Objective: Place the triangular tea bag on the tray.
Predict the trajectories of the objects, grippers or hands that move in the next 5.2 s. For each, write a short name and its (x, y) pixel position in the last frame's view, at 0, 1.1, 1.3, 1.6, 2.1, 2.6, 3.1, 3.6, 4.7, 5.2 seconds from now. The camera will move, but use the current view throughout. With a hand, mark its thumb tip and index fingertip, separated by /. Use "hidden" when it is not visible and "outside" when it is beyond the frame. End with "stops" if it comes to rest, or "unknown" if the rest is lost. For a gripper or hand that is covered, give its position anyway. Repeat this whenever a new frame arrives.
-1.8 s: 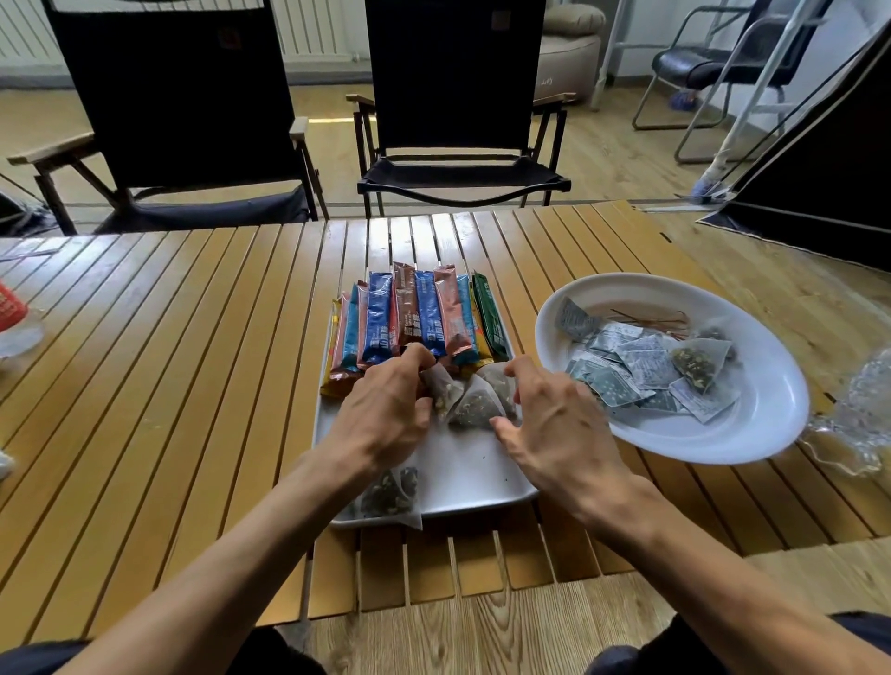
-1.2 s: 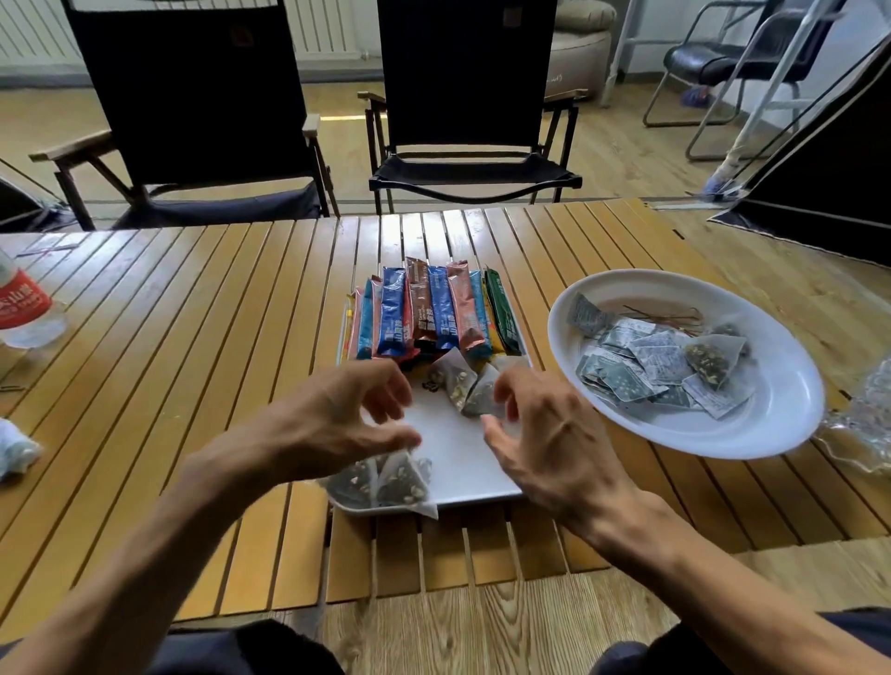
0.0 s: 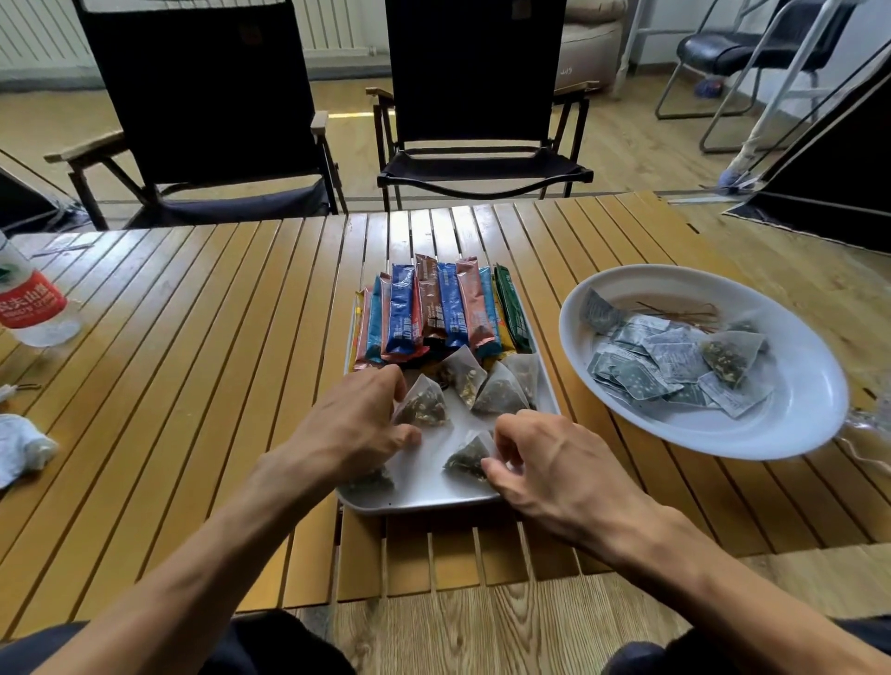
pyramid tea bag: (422, 404) (443, 398) stops
pyramid tea bag: (368, 482) (368, 482) (368, 482) (368, 482) (368, 482) (368, 482) (367, 468) (392, 424) (387, 399) (380, 412)
pyramid tea bag: (472, 457) (450, 442) (435, 469) (438, 447) (398, 380) stops
pyramid tea bag: (745, 326) (745, 326) (745, 326) (745, 326) (745, 326) (745, 326) (745, 326) (745, 326) (745, 326) (674, 367)
left hand: (430, 428)/(412, 399) (429, 412)/(409, 393) (425, 438)/(420, 426) (447, 453)/(430, 445) (390, 372)/(390, 361) (402, 378)/(408, 358) (383, 480)/(374, 437) (400, 431)/(382, 391) (383, 410)/(376, 366) (612, 369)/(606, 339)
right hand: (477, 451)/(504, 460) (467, 444)/(474, 444) (476, 450)/(472, 445) (466, 464)/(462, 444) (467, 462)/(463, 443) (465, 464)/(463, 444) (463, 462)/(463, 449) (461, 470)/(459, 455) (473, 459)/(472, 449) (734, 322)/(748, 300)

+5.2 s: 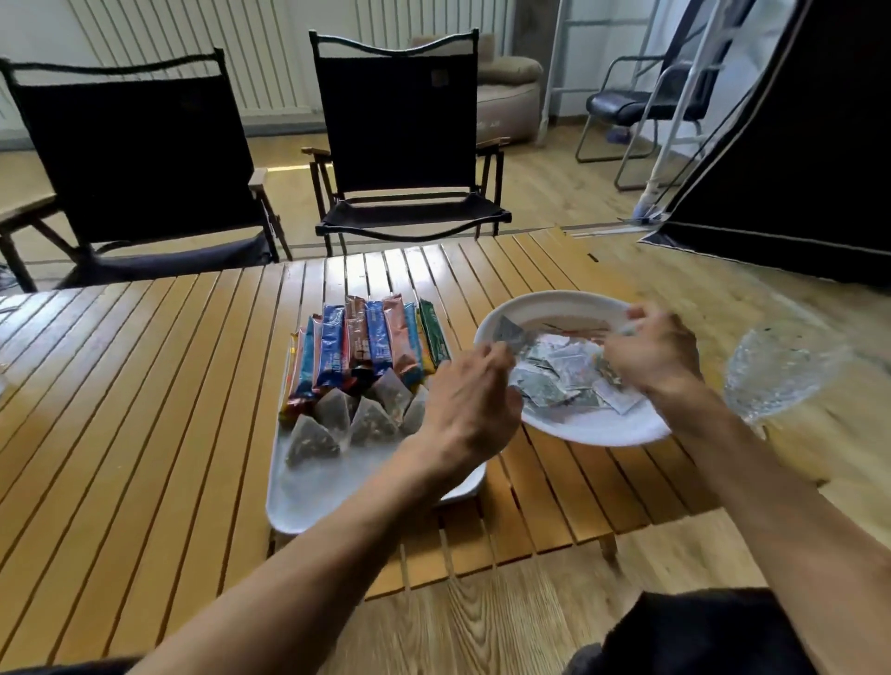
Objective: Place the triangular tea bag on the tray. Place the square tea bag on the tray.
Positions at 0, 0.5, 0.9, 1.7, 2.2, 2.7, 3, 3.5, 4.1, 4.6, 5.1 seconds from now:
pyramid tea bag: (611, 367) (597, 344) (400, 447) (368, 484) (290, 399) (299, 412) (290, 412) (296, 414) hidden hidden (292, 414)
pyramid tea bag: (558, 375) (491, 421) (429, 463) (424, 464) (423, 465) (427, 467) (428, 468) (444, 399) (408, 376) (415, 378) (418, 370)
left hand: (509, 381)/(503, 356) (552, 388)/(556, 362) (365, 406)/(372, 397) (376, 475)/(366, 456) (284, 388)/(278, 383) (291, 420)/(300, 391) (272, 416)/(286, 381) (293, 413)/(304, 395) (327, 462)/(311, 371) (343, 442)/(324, 381) (421, 399)/(407, 403)
right hand: (606, 334)/(618, 315) (612, 331)/(609, 329) (418, 427)/(407, 423) (422, 466)/(426, 455) (422, 463)/(431, 465) (424, 465)/(433, 467) (425, 465)/(434, 467) (441, 408)/(451, 408) (412, 356)/(408, 358) (401, 377)/(396, 372) (570, 369)/(558, 365)

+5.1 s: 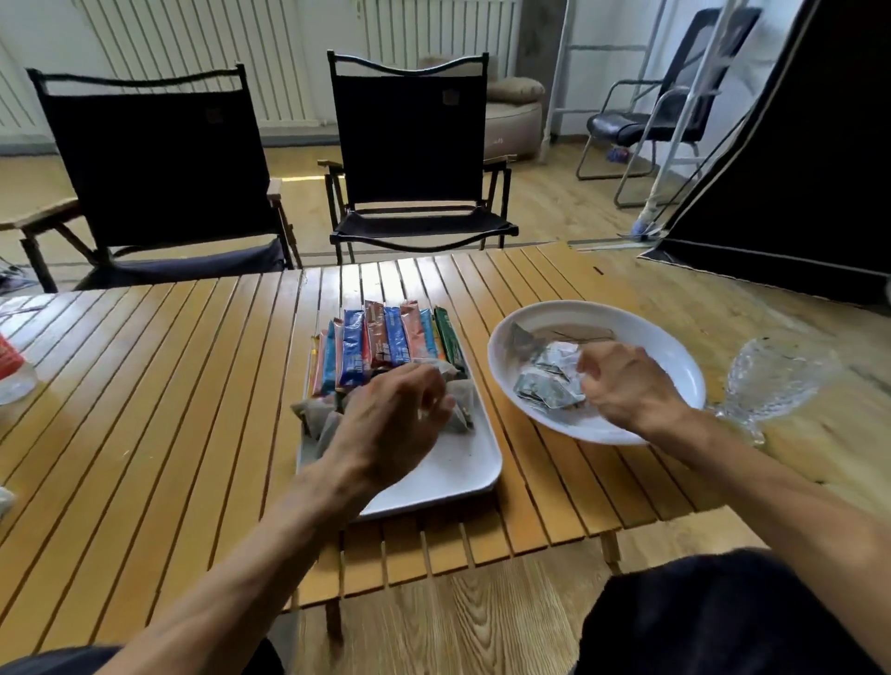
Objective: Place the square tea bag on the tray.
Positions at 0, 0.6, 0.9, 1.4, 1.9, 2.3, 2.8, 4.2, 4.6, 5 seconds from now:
square green tea bag: hidden hidden hidden (514, 360) (382, 402) (332, 448) (345, 468) hidden hidden hidden
square green tea bag: hidden hidden hidden (531, 345) (404, 389) (348, 440) hidden (372, 462) (378, 462) hidden
stack of square tea bags: (562, 362) (647, 393) (608, 363) (605, 355) (437, 417) (426, 415) (417, 433) (436, 418) (436, 417) (435, 409)
left hand: (447, 395)/(433, 399) (560, 396)/(557, 384) (556, 396)/(556, 373) (522, 376)/(514, 347) (403, 409)/(411, 379) (347, 433)/(364, 425) (348, 472)/(361, 458) (361, 441)/(380, 429) (364, 462)/(376, 445) (415, 443)/(415, 431)
right hand: (582, 372)/(571, 368) (629, 380)/(624, 377) (600, 352)/(598, 334) (600, 370)/(594, 366) (437, 401)/(426, 394) (435, 425)/(432, 400) (433, 445)/(428, 421) (435, 429)/(439, 412) (433, 424)/(440, 414) (430, 414)/(429, 412)

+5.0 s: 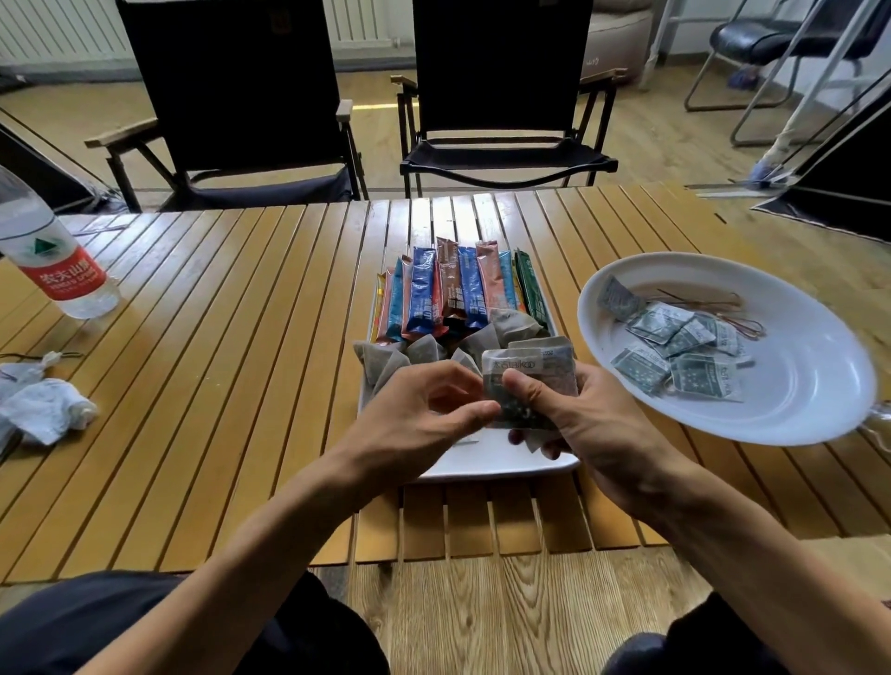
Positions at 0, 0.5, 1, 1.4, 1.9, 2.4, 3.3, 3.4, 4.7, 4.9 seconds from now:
square green tea bag: (512, 390) (489, 412) (490, 418) (489, 419) (481, 423) stops
square green tea bag: hidden hidden hidden hidden (533, 376) (537, 420) stops
stack of square tea bags: (536, 381) (581, 366) (581, 369) (567, 377) (555, 375) (601, 373) (602, 367) (605, 365) (572, 382) (487, 427)
left hand: (489, 410)/(490, 396) (479, 391)/(493, 387) (479, 433)/(486, 398) (474, 431)/(482, 399) (503, 377)/(512, 364) (498, 401)/(510, 399) (519, 439)/(522, 404) (510, 442)/(512, 397) (406, 362)/(393, 378) (407, 388)/(394, 400)
right hand: (512, 379)/(508, 375) (549, 353)/(546, 359) (548, 351)/(547, 357) (556, 369)/(548, 360) (508, 409)/(519, 383) (576, 388)/(579, 387) (600, 352)/(577, 352) (601, 354)/(579, 348) (536, 374)/(538, 387) (468, 431)/(460, 415)

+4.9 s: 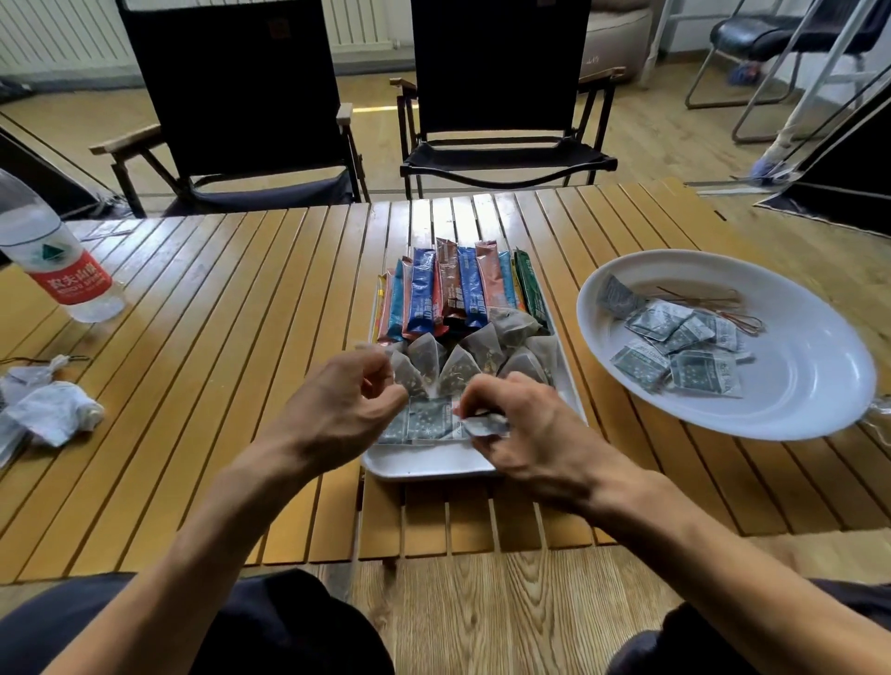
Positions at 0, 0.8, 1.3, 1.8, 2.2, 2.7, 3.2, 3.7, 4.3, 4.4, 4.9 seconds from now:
square green tea bag: (396, 367) (411, 398) (419, 416) (409, 431) (430, 388) (412, 416) (400, 417) hidden hidden hidden hidden
stack of square tea bags: (486, 425) (465, 438) (509, 392) (515, 393) (502, 380) (518, 373) (530, 385) (475, 390) (467, 389) (464, 389) (443, 400)
left hand: (407, 387)/(394, 398) (411, 397)/(396, 412) (419, 443)/(415, 421) (412, 416)/(429, 399) (410, 394)/(410, 352) (411, 397)/(408, 386) (418, 437)/(425, 411) (466, 403)/(468, 390) (452, 394)/(444, 355) (450, 384)/(440, 344) (445, 397)/(464, 368)
right hand: (468, 429)/(459, 413) (459, 441)/(431, 421) (493, 393)/(483, 386) (497, 390)/(487, 386) (460, 394)/(470, 382) (478, 386)/(483, 377) (515, 362)/(500, 376) (492, 389)/(482, 380) (491, 396)/(488, 369) (485, 404)/(481, 376) (518, 381)/(508, 375)

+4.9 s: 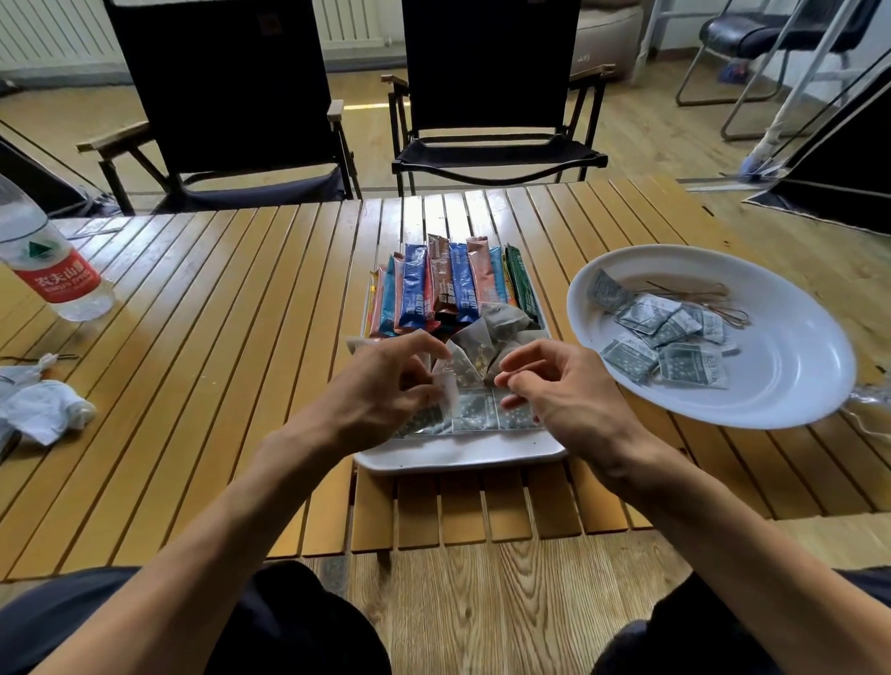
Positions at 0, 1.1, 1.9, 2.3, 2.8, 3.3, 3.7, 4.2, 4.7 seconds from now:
square green tea bag: hidden hidden (675, 306) (675, 314) (512, 390) (492, 401) stops
square green tea bag: hidden hidden hidden hidden (622, 315) (577, 357) (561, 364) (526, 402) (532, 405)
bunch of square tea bags: (686, 363) (686, 363) (693, 321) (693, 329) (658, 313) (611, 349) (603, 355) (633, 342) (633, 344)
left hand: (438, 391)/(456, 362) (614, 355)/(614, 350) (650, 316)/(654, 314) (656, 330)/(659, 318) (494, 380)/(509, 367) (490, 413)/(506, 369) (531, 379)/(524, 362) (514, 376)/(519, 375) (536, 423)/(532, 386)
right hand: (509, 374)/(499, 368) (681, 326)/(671, 328) (710, 311)/(704, 310) (690, 322)/(694, 321) (661, 294)/(656, 288) (600, 336)/(599, 328) (582, 344)/(584, 337) (615, 325)/(617, 318) (608, 330)/(612, 321)

